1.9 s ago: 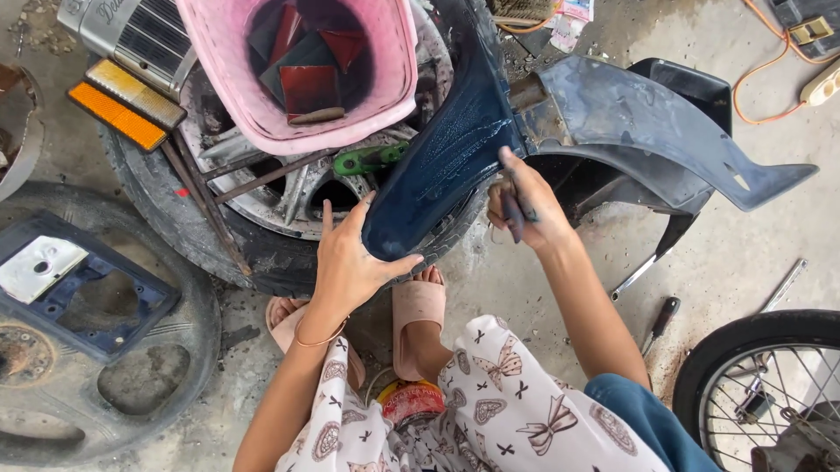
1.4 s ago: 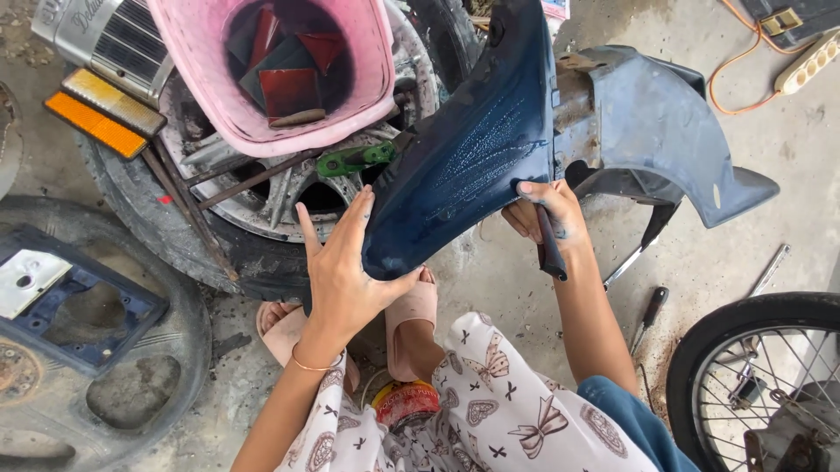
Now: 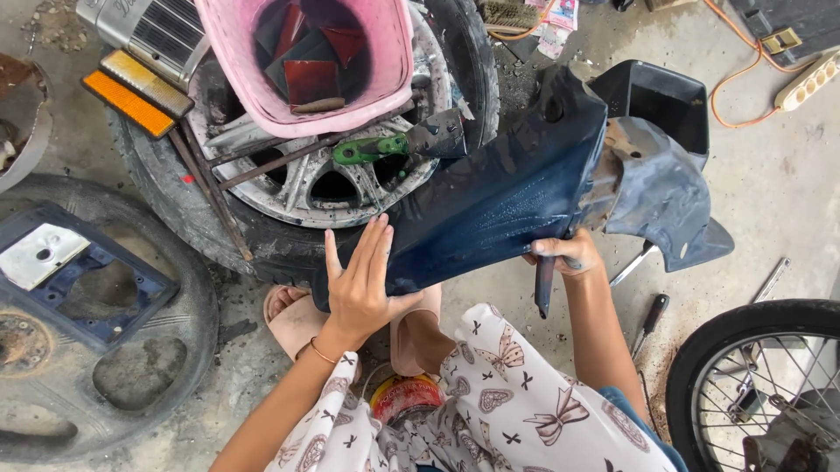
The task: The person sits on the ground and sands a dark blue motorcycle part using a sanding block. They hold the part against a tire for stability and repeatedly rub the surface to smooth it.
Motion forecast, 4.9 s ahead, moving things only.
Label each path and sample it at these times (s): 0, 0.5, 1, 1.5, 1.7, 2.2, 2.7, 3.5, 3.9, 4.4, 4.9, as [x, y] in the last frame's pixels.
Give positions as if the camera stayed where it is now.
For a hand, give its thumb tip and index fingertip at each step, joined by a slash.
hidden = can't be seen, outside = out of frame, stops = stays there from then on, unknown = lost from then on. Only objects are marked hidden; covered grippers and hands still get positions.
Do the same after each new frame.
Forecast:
dark blue motorcycle fender: [564, 184] [609, 141] [633, 150] [631, 143] [590, 135] [538, 132] [522, 126] [522, 127] [520, 130] [516, 128] [516, 121]
small red-edged sanding block: [543, 281] [596, 257] [607, 257] [614, 257] [586, 232] [537, 201] [512, 180] [435, 138] [420, 150] [464, 134] [516, 122]
left hand: [431, 276]/[392, 229] [466, 280]/[407, 209] [470, 283]/[394, 212] [470, 285]/[402, 198] [438, 256]/[376, 190] [438, 256]/[388, 189] [412, 227]/[380, 180] [409, 228]/[377, 179] [402, 232]/[372, 179] stops
right hand: [531, 245]/[535, 241] [586, 221]/[588, 182] [601, 210]/[602, 179] [593, 220]/[593, 199] [561, 171]/[574, 183] [515, 158]/[542, 187] [525, 139]/[505, 162] [406, 201]/[439, 134] [392, 243]/[417, 154] [443, 184]/[465, 128] [509, 154]/[516, 120]

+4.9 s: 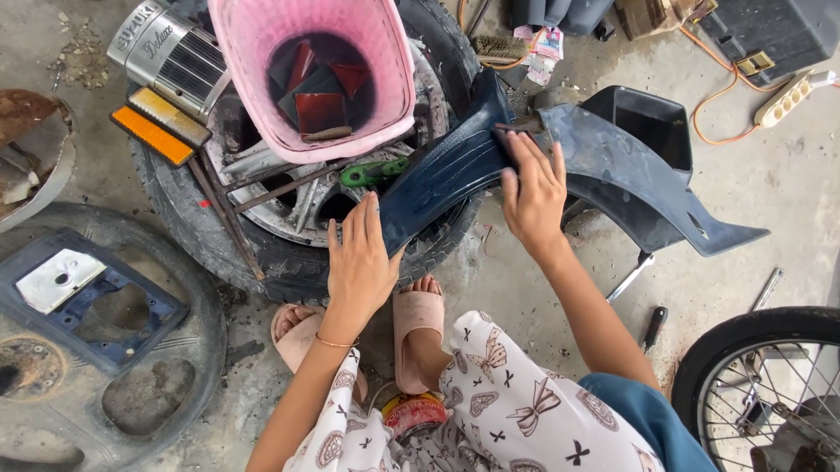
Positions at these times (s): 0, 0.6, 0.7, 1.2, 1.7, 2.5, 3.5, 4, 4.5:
small red-edged sanding block: [509, 139] [451, 191] [435, 211] [457, 189] [462, 185] [420, 218] [433, 208] [435, 198] [464, 161]
right hand: [504, 168]/[510, 137] [463, 212]/[452, 192] [456, 228]/[444, 211] [469, 207]/[465, 189] [482, 203]/[464, 188] [426, 240]/[422, 238] [449, 235]/[442, 235] [433, 235]/[433, 207] [440, 213]/[459, 164]

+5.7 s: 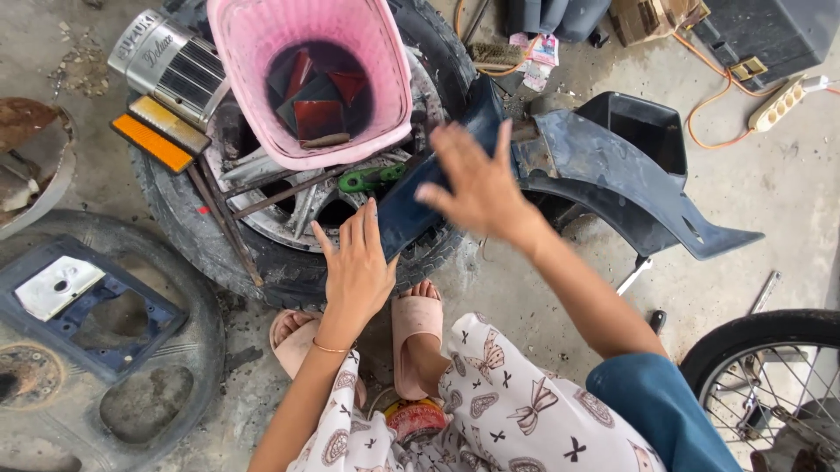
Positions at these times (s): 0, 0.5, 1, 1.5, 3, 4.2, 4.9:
dark blue motorcycle fender: [507, 147] [509, 147] [517, 146] [518, 153] [553, 234] [515, 144] [517, 150]
small red-edged sanding block: hidden hidden hidden [503, 162] hidden hidden [420, 188]
left hand: [399, 246]/[373, 200] [397, 251]/[372, 199] [405, 246]/[366, 196] [406, 248]/[356, 198] [481, 206]/[467, 93] [297, 69]/[311, 40] [425, 211]/[432, 192]
right hand: [409, 189]/[429, 134] [411, 161]/[436, 125] [410, 213]/[445, 146] [487, 196]/[494, 163] [471, 187]/[476, 148] [448, 152]/[451, 142] [455, 150]/[459, 138]

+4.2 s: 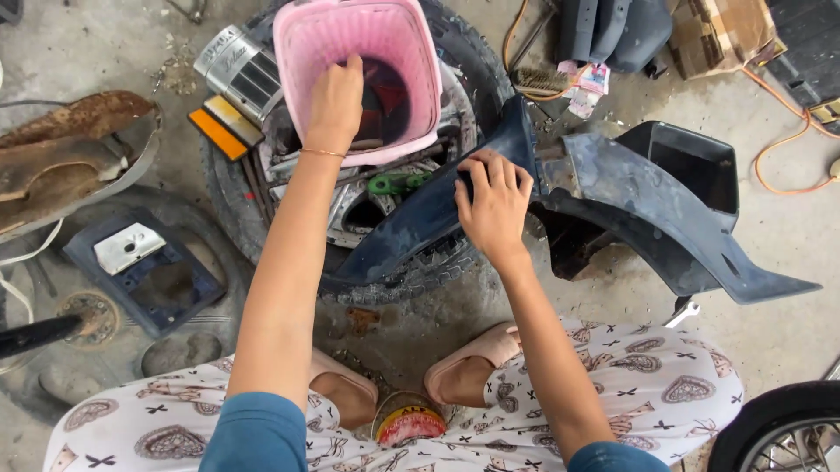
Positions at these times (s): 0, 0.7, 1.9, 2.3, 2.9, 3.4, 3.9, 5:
small red-edged sanding block: hidden [431, 209] [373, 260] [376, 265] [364, 275] [456, 183] [418, 195] [390, 242]
left hand: [336, 91]/[351, 66] [435, 231]/[443, 213] [401, 283]/[392, 258] [390, 279]/[387, 268] [384, 288]/[376, 276] [491, 222]/[473, 188] [473, 227]/[435, 194] [429, 267]/[407, 241]
right hand: [459, 177]/[463, 167] [468, 175]/[473, 164] [458, 177]/[465, 160] [459, 179]/[465, 161] [473, 161]/[475, 153] [491, 145]/[470, 145] [480, 146]/[472, 147] [475, 152]/[475, 148]

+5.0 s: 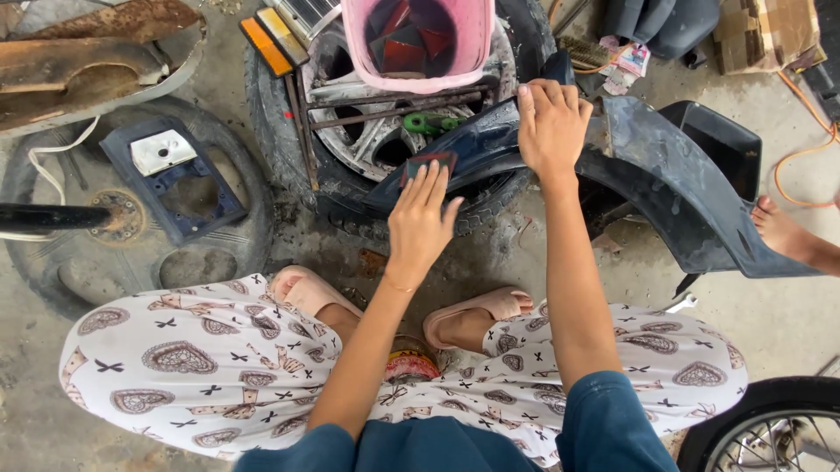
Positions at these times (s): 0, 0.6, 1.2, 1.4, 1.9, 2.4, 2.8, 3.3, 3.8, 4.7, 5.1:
small red-edged sanding block: [428, 168] [368, 200] [410, 177] [421, 172] [404, 181] [433, 172] [476, 141] [452, 151] [396, 172] [465, 147] [448, 164]
left hand: [461, 198]/[445, 169] [377, 217]/[374, 200] [439, 200]/[425, 177] [460, 204]/[437, 175] [431, 207]/[419, 184] [460, 200]/[447, 172] [514, 182]/[492, 146] [495, 191]/[465, 154] [450, 197]/[416, 173] [496, 177]/[480, 149] [484, 192]/[469, 168]

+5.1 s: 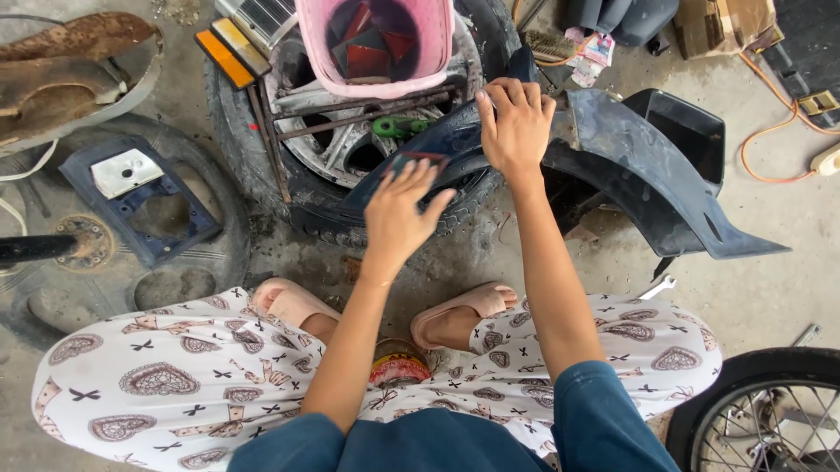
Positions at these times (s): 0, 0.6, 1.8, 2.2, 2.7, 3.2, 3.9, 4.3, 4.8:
small red-edged sanding block: [416, 167] [426, 156] [370, 171] [408, 174] [428, 128] [444, 132] [466, 137] [470, 138] [480, 140]
left hand: [454, 193]/[438, 169] [465, 184]/[445, 158] [381, 207]/[387, 173] [406, 195]/[399, 172] [335, 179]/[338, 164] [329, 179]/[332, 163] [328, 177]/[321, 164] stops
right hand: [479, 95]/[483, 93] [478, 91]/[484, 94] [481, 95]/[485, 97] [449, 130]/[446, 120] [394, 159]/[421, 124] [362, 178]/[391, 141] [463, 140]/[467, 122] [464, 151]/[466, 133] [482, 147]/[476, 135]

